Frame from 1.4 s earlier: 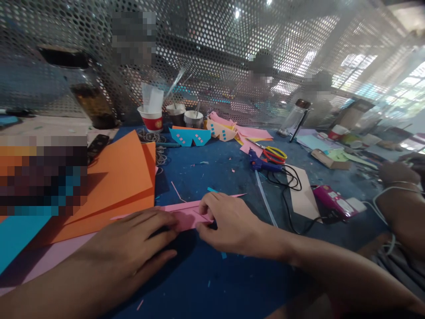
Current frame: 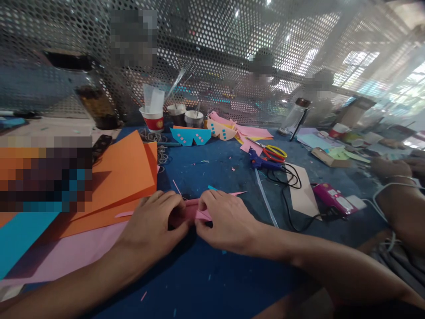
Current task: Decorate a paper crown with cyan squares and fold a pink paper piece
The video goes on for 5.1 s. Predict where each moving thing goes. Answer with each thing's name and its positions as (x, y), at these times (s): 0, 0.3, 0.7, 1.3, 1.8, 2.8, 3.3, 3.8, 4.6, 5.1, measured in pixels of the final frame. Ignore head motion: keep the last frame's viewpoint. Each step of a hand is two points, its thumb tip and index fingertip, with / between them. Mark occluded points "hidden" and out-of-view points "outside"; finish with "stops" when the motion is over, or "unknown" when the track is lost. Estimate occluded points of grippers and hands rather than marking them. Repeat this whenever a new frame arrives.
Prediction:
left hand: (188, 218)/(179, 219) (185, 218)/(179, 218) (180, 220)/(179, 218) (184, 219)/(180, 216) (179, 221)/(179, 215) (175, 220)/(176, 216) (180, 219)/(178, 216) (178, 218)/(178, 216) (174, 214)/(177, 211) (180, 206)/(184, 196)
right hand: (203, 217)/(203, 211) (208, 219)/(203, 211) (213, 219)/(204, 212) (202, 218)/(204, 211) (205, 219)/(203, 211) (216, 218)/(206, 213) (208, 218)/(205, 211) (210, 219)/(205, 211) (209, 197)/(209, 197) (207, 195)/(209, 199)

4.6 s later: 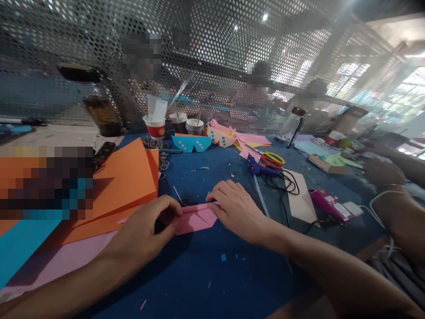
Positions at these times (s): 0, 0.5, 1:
left hand: (175, 220)/(178, 217) (181, 212)/(185, 202) (174, 206)/(180, 206)
right hand: (209, 203)/(209, 203) (208, 201)/(210, 205) (218, 181)/(217, 181)

